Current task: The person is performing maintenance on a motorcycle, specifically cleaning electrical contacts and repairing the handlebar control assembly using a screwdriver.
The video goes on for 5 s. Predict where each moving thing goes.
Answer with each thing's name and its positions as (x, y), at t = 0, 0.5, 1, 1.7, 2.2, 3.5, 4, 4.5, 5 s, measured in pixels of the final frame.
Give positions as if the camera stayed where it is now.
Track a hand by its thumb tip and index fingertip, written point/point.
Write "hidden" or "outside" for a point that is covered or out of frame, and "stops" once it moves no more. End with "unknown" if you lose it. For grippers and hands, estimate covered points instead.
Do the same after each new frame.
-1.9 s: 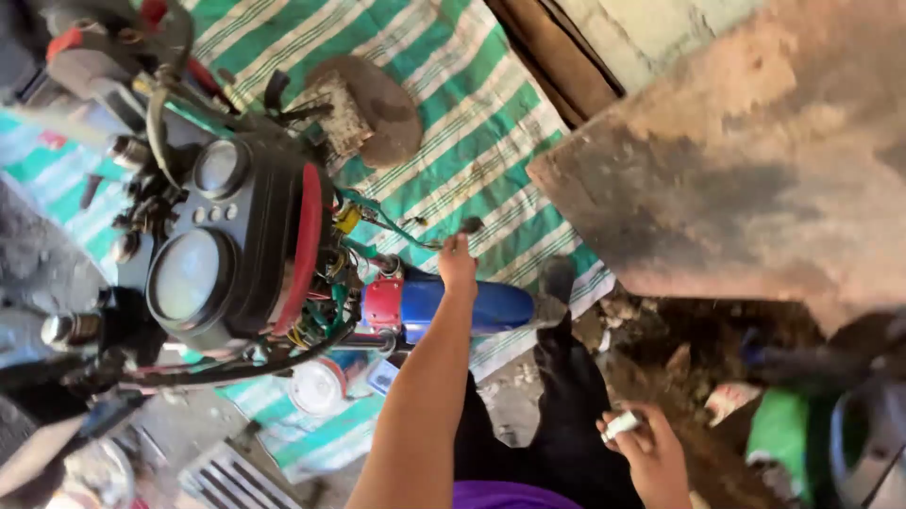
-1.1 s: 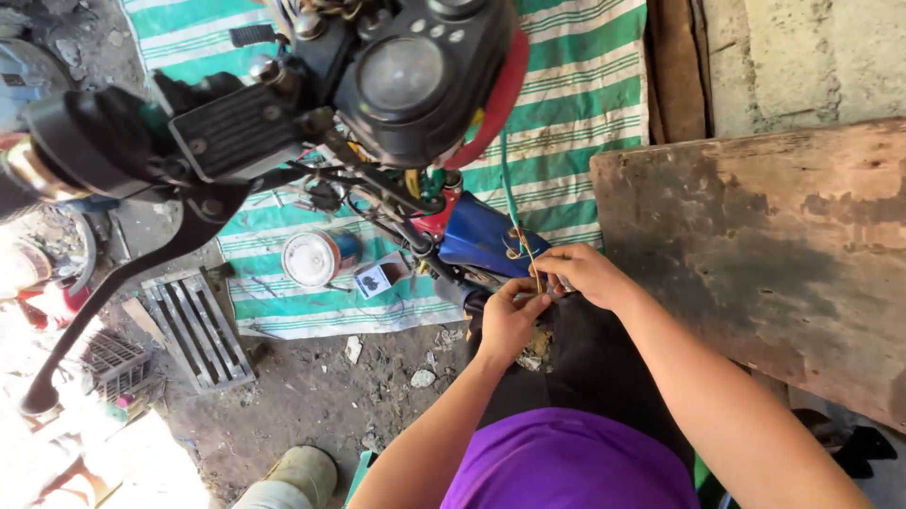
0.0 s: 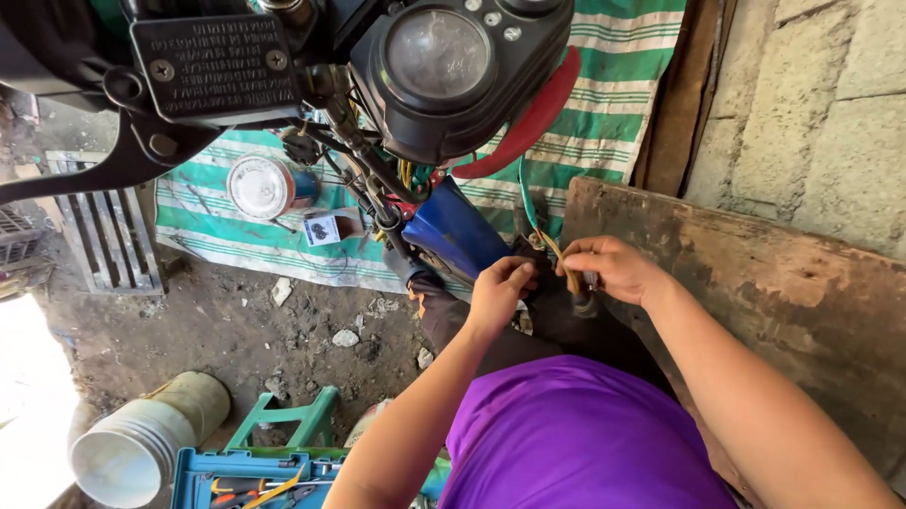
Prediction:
white and silver LED bulb: (590, 277) (565, 287) (564, 286) (558, 261) (590, 250) (599, 271) (615, 263) (618, 278) (614, 283)
black bulb socket with green-sleeved wires: (583, 304) (535, 297) (536, 301) (534, 294) (567, 281) (576, 270) (569, 286) (564, 280) (571, 287)
left hand: (530, 264)/(533, 264) (522, 263)/(523, 268) (526, 269)/(523, 258) (537, 259)/(537, 258) (560, 249)/(560, 249) (573, 284)/(571, 254) (562, 277)/(570, 260) (548, 268)/(570, 260) (552, 279)/(567, 274)
right hand: (565, 262)/(561, 264) (539, 269)/(534, 267) (536, 272)/(528, 260) (536, 268)/(533, 264) (568, 257)/(566, 251) (594, 256)/(578, 248) (618, 245)/(613, 247) (591, 285)/(591, 269) (581, 286)/(583, 265)

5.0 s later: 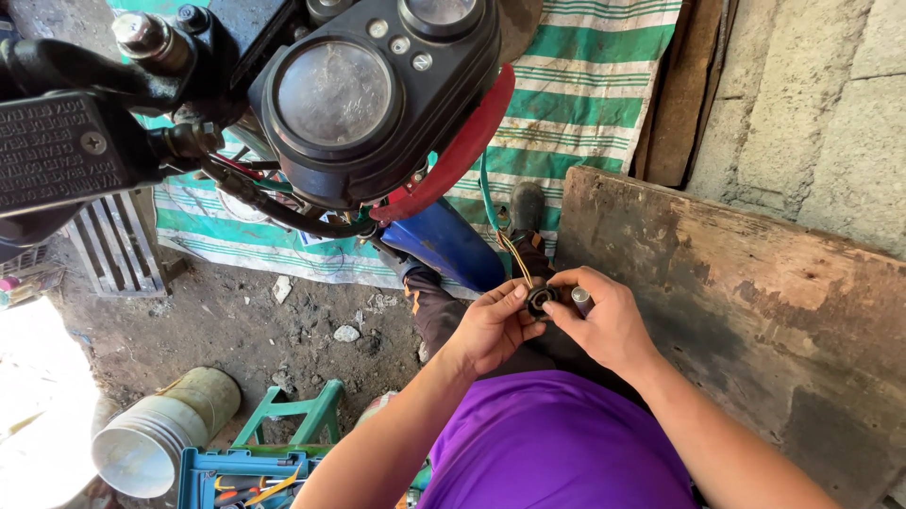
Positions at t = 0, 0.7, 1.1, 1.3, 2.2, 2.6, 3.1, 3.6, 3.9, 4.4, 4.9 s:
white and silver LED bulb: (580, 298) (586, 311) (547, 355) (528, 368) (523, 389) (521, 391) (517, 380) (519, 375) (526, 374) (525, 364) (516, 359)
black bulb socket with green-sleeved wires: (541, 300) (550, 317) (507, 349) (488, 354) (484, 364) (478, 368) (472, 351) (473, 351) (486, 344) (487, 330) (480, 326)
left hand: (522, 289)/(541, 283) (544, 290)/(545, 306) (510, 313)/(507, 332) (491, 314)/(492, 334) (464, 368)/(472, 349) (464, 357)/(466, 354) (467, 352)/(463, 337) (470, 354)/(469, 349) (474, 345)/(477, 340) (469, 335)/(472, 328) (458, 332)/(460, 330)
right hand: (546, 301)/(549, 279) (561, 327)/(554, 310) (522, 372)/(513, 343) (500, 377)/(489, 351) (498, 384)/(489, 356) (491, 388)/(486, 359) (483, 372)/(483, 348) (492, 368)/(488, 342) (500, 363)/(497, 335) (505, 346)/(498, 324) (509, 351)/(494, 322)

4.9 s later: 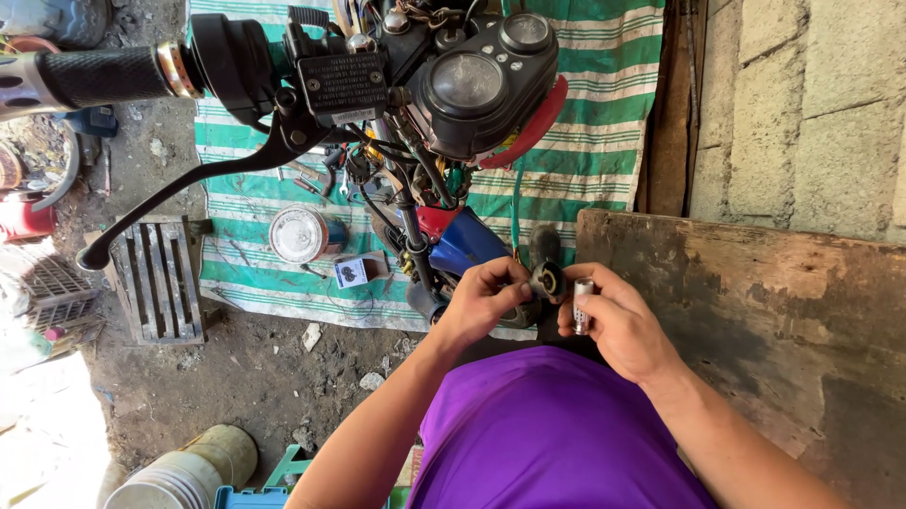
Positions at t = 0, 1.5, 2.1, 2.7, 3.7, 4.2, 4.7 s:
white and silver LED bulb: (582, 304) (572, 274) stops
right hand: (576, 297)/(560, 278) (573, 279)/(581, 262) (562, 290)/(574, 267) (575, 275)/(570, 261) (567, 285)/(572, 266) (562, 291)/(571, 271) (561, 290)/(569, 272)

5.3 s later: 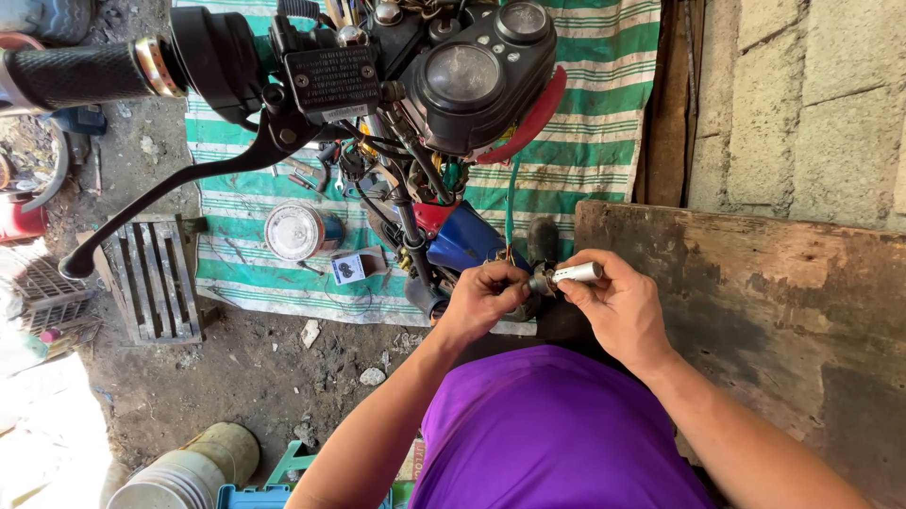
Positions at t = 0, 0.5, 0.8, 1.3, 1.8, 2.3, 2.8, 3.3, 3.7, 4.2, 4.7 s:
left hand: (529, 290)/(529, 291) (530, 289)/(530, 290) (534, 287)/(535, 286) (536, 286)/(537, 285) (536, 281)/(538, 281) (538, 286)/(539, 284) (537, 286)/(538, 286) (536, 288)/(537, 287) (540, 294)/(541, 291) (543, 302)/(540, 295) (553, 300)/(551, 293)
right hand: (564, 284)/(571, 264) (565, 281)/(571, 263) (564, 281)/(575, 254) (565, 276)/(571, 259) (579, 266)/(574, 255) (576, 274)/(572, 264) (588, 265)/(573, 261) (576, 275)/(572, 265) (570, 285)/(573, 273) stops

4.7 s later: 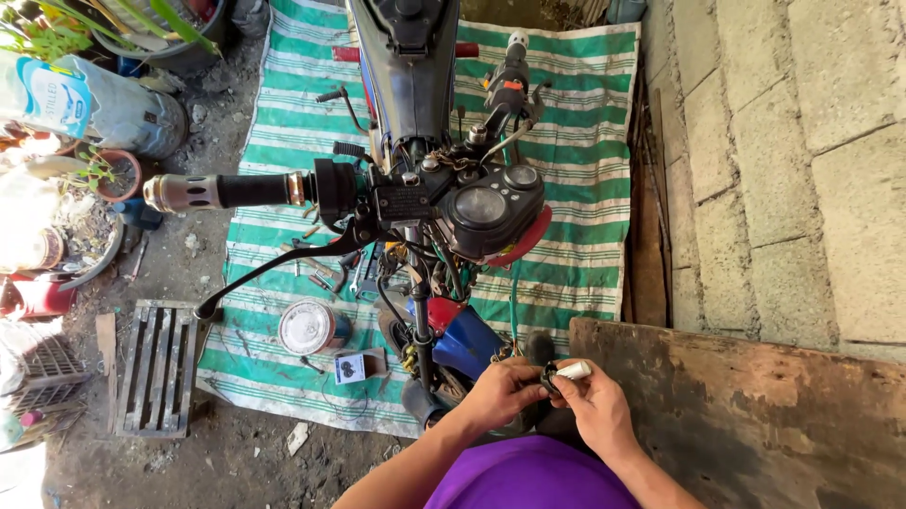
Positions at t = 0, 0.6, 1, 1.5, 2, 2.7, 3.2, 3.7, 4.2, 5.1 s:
white and silver LED bulb: (572, 372) (560, 370) (579, 374) (590, 385) (584, 400) (577, 396) (546, 382) (496, 358) (510, 303) (551, 279)
black bulb socket with green-sleeved wires: (549, 378) (537, 372) (556, 375) (564, 383) (559, 388) (555, 380) (552, 371) (511, 362) hidden hidden
left hand: (548, 389)/(547, 385) (537, 385)/(534, 387) (556, 389)/(558, 379) (563, 396)/(564, 379) (561, 410)/(572, 375) (560, 387)/(566, 363) (555, 378)/(558, 359) (518, 359)/(524, 343) (529, 302)/(531, 305) (568, 267)/(567, 265)
right hand: (558, 379)/(556, 370) (545, 378)/(546, 364) (563, 379)/(565, 367) (575, 391)/(575, 375) (562, 401)/(568, 377) (559, 394)/(561, 372) (556, 390)/(555, 371) (514, 376)/(514, 353) (592, 101)/(579, 86) (529, 89)/(506, 59)

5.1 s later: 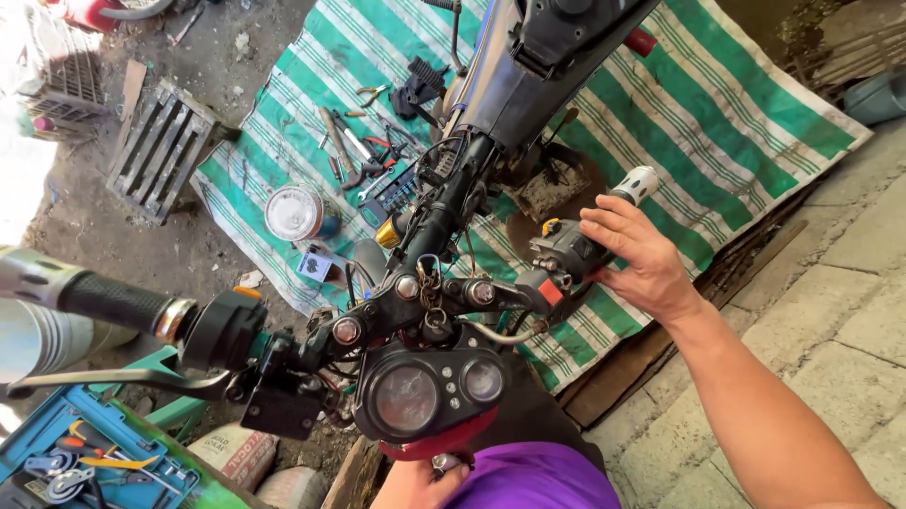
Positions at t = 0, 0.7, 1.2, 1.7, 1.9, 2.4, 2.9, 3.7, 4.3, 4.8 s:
white and silver LED bulb: (443, 462) (486, 454) (552, 430) (552, 381) (552, 363) (591, 368) (590, 360) (589, 352) stops
left hand: (465, 467)/(471, 457) (508, 463)/(509, 453) (568, 417)/(564, 405) (567, 368)/(567, 360) (565, 347)/(560, 340) (601, 346)/(588, 339) (602, 340)/(588, 331) (602, 334)/(588, 325) (607, 333)/(593, 324) (609, 330)/(595, 321)
right hand: (584, 267)/(582, 225) (604, 271)/(580, 224) (592, 222)/(571, 221) (595, 236)/(565, 236) (595, 237)/(567, 241) (596, 240)/(582, 239) (610, 245)/(572, 234) (587, 216)/(569, 223) (596, 239)/(592, 235) (601, 244)/(576, 230)

